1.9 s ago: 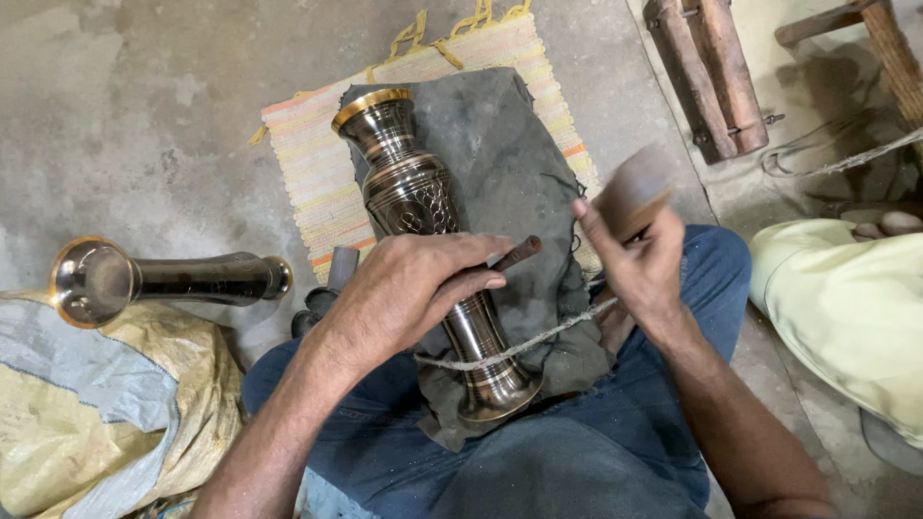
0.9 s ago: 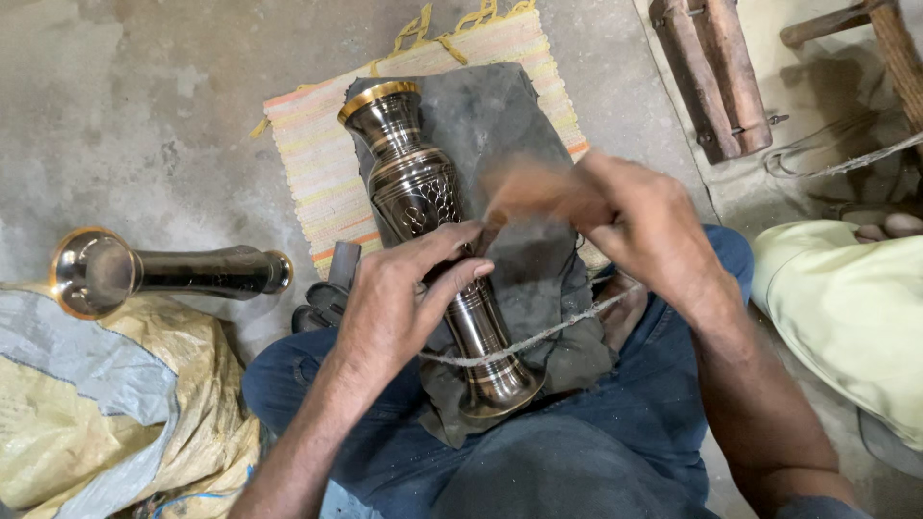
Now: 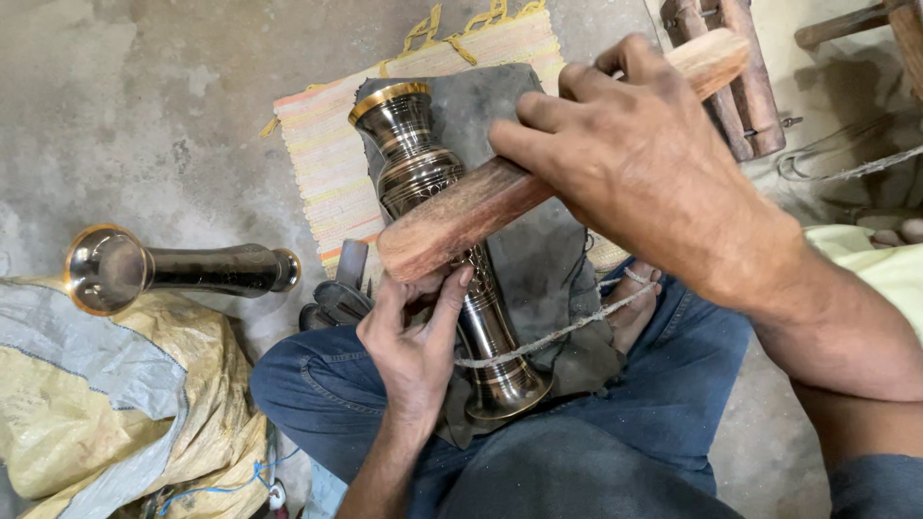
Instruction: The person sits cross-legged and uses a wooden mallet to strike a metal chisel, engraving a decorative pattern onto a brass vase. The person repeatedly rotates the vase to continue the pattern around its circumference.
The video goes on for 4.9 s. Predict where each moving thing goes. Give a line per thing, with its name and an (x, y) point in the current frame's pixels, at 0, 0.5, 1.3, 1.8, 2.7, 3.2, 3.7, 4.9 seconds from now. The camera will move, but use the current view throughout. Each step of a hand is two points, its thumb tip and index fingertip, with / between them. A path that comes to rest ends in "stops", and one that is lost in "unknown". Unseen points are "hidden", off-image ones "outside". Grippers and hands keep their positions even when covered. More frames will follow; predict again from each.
wooden mallet stick: (526, 176) (538, 147) (648, 193) (588, 186) (590, 151) (558, 189) (508, 169) (487, 183)
metal chisel: (427, 288) (465, 244) (516, 254) (423, 246) (475, 240) (470, 244) (430, 255) hidden
left hand: (460, 279)/(430, 262) (483, 260)/(463, 222) (514, 281)/(516, 241) (451, 263)/(422, 229) (484, 265)/(479, 222) (483, 272)/(475, 239) (457, 264)/(437, 246) (457, 314)/(416, 303)
right hand: (539, 173)/(520, 135) (574, 183)/(564, 134) (585, 220)/(596, 211) (583, 210)/(591, 174) (562, 174)/(574, 142) (586, 174)/(583, 149) (531, 168)/(518, 124) (424, 255)/(401, 243)

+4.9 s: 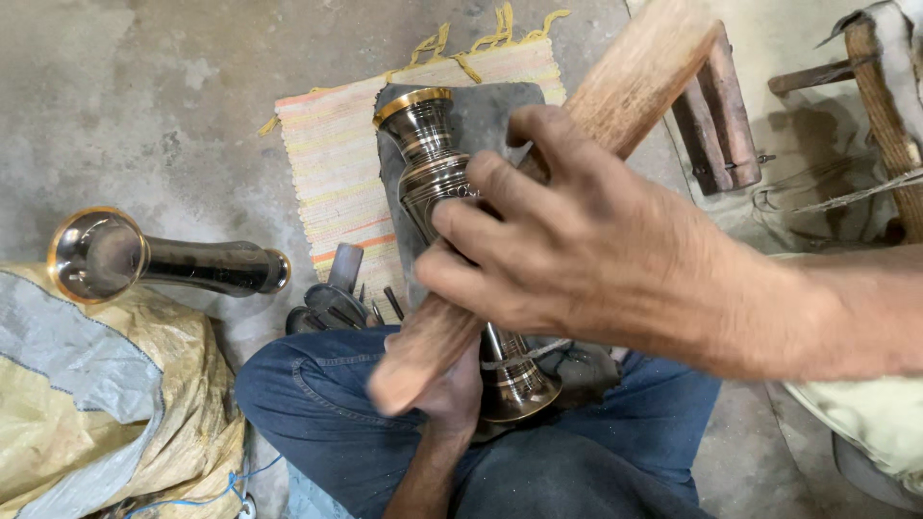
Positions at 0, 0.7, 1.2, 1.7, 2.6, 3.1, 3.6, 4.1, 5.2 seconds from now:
wooden mallet stick: (548, 187) (482, 123) (465, 111) (444, 118) (501, 97) (579, 155) (608, 189) (629, 274) (657, 206)
metal chisel: hidden (385, 312) (394, 282) (404, 213) (430, 194) (481, 181) (518, 195) (528, 241) (502, 180)
engraved dark brass vase: (461, 248) (470, 260) (482, 262) (478, 258) (480, 244) stops
left hand: (470, 320)/(431, 307) (398, 302)/(379, 302) (404, 274)/(390, 263) (435, 224)/(405, 194) (464, 209)/(435, 183) (505, 211)/(492, 159) (509, 229)/(522, 186) (510, 258)/(537, 234) (499, 218)/(508, 170)
right hand: (475, 252)/(461, 237) (464, 187)/(465, 77) (438, 194)/(456, 76) (427, 192)/(451, 87) (539, 104)/(520, 62) (601, 158)/(614, 127) (610, 196)/(632, 184) (608, 202)/(628, 211) (618, 192)/(644, 188)

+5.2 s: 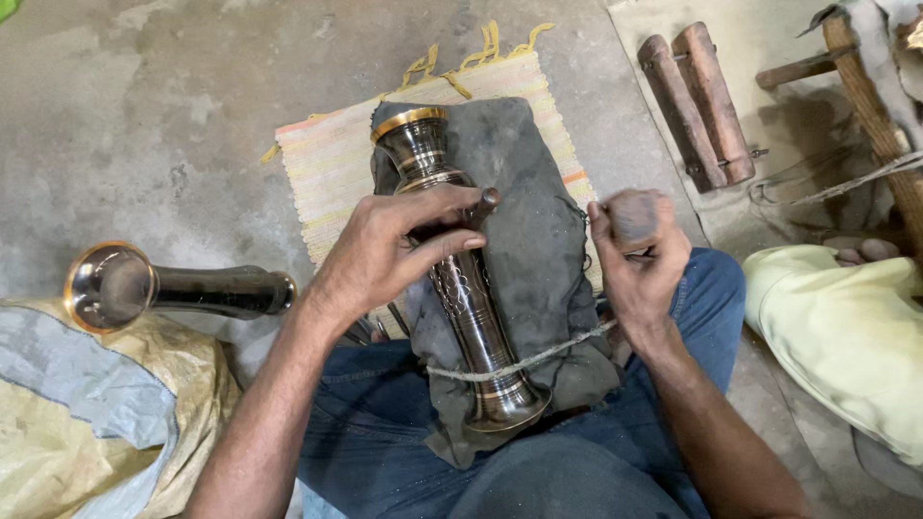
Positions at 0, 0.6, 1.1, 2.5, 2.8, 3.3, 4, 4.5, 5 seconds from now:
wooden mallet stick: (635, 223) (641, 242) (583, 252) (518, 118) (515, 108) (614, 164) (603, 266) (601, 271) (617, 230)
metal chisel: (475, 212) (497, 253) (500, 255) (412, 237) (444, 195) (501, 211) (519, 259) (517, 260) (499, 222)
left hand: (475, 249)/(481, 201) (486, 277)/(513, 240) (487, 274)/(507, 242) (445, 230)/(416, 214) (462, 218)/(441, 186) (495, 243)/(498, 196) (507, 277)/(530, 253) (502, 284)/(533, 259) (494, 247)/(509, 207)
right hand: (595, 212)/(620, 206) (597, 215)/(618, 218) (587, 217)/(610, 218) (527, 110)/(516, 76) (556, 128)/(551, 77) (587, 192)/(599, 171) (594, 227)/(617, 232) (597, 222)/(623, 225) (590, 215)/(614, 210)

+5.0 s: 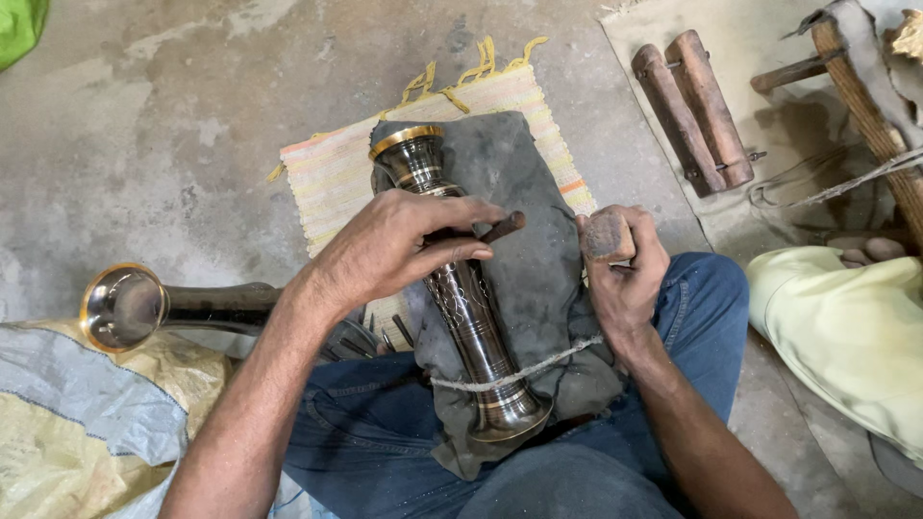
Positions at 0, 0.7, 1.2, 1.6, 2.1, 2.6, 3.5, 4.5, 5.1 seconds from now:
wooden mallet stick: (609, 238) (629, 254) (582, 251) (569, 211) (481, 108) (525, 133) (619, 224) (583, 236) (549, 185)
metal chisel: (489, 234) (508, 262) (499, 248) (458, 213) (403, 222) (431, 206) (511, 237) (501, 231) (466, 215)
left hand: (484, 259)/(499, 219) (489, 279)/(510, 251) (479, 271)/(501, 237) (466, 243)/(463, 199) (431, 229)/(398, 211) (452, 225)/(429, 195) (501, 260)/(520, 225) (488, 255)/(506, 220) (465, 240)/(463, 196)
right hand: (581, 223)/(604, 218) (598, 216)/(616, 223) (587, 215)/(601, 220) (583, 223)/(600, 197) (524, 132)/(508, 87) (535, 133)/(530, 93) (591, 241)/(600, 227) (585, 220)/(599, 221) (574, 202)/(584, 182)

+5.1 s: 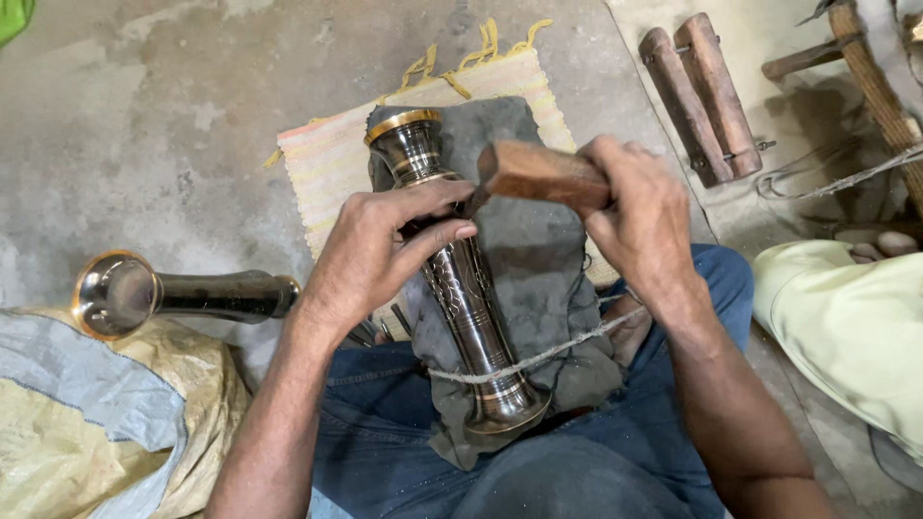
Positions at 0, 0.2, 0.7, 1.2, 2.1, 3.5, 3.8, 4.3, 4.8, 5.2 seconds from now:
wooden mallet stick: (555, 176) (544, 172) (471, 105) (549, 112) (626, 158) (579, 175) (589, 108) (531, 159) (485, 91) (529, 100)
metal chisel: (469, 206) (444, 196) (400, 214) (433, 187) (495, 191) (487, 193) (469, 181) (395, 193) (397, 214) (425, 180)
left hand: (468, 232)/(466, 186) (454, 225)/(439, 180) (434, 219)/(402, 215) (459, 203)/(435, 178) (497, 219)/(500, 171) (480, 222)/(485, 179) (469, 213)/(459, 165) (424, 202)/(398, 187) (431, 208)/(399, 199) (449, 200)/(422, 160)
right hand: (580, 193)/(592, 172) (566, 174)/(578, 141) (499, 107)/(493, 62) (555, 121)/(559, 86) (575, 183)/(599, 163) (577, 194)/(598, 174) (565, 173)/(595, 156) (548, 153)/(534, 138) (486, 80)/(480, 54) (532, 84)/(526, 54)

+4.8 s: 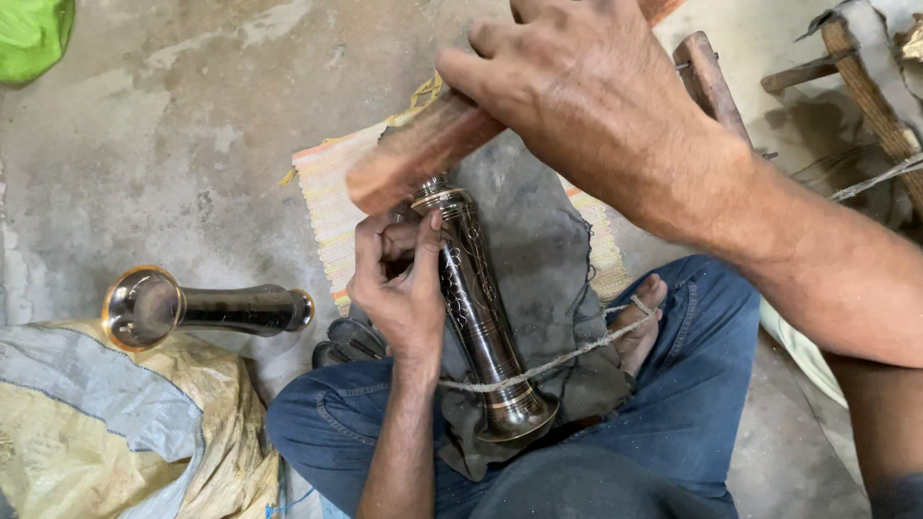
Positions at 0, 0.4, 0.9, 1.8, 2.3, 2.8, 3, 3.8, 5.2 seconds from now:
wooden mallet stick: (483, 108) (526, 116) (594, 115) (624, 158) (554, 168) (497, 127) (449, 103) (524, 118) (544, 150)
metal chisel: (399, 225) (427, 192) (487, 190) (499, 208) (465, 195) (384, 207) (381, 219) (443, 178) (460, 189)
left hand: (433, 219)/(402, 210) (450, 211)/(424, 173) (486, 217)/(482, 173) (489, 233)/(500, 197) (475, 223)/(473, 176) (411, 213)/(392, 199) (415, 220)/(384, 217) (457, 203)/(436, 175) (466, 215)/(456, 170)
right hand: (484, 98)/(478, 74) (529, 101)/(523, 74) (571, 188)/(585, 157) (587, 196)/(606, 178) (579, 183)/(590, 164) (515, 129)/(496, 93) (457, 100)/(436, 72) (544, 123)/(547, 93) (570, 165)/(576, 150)

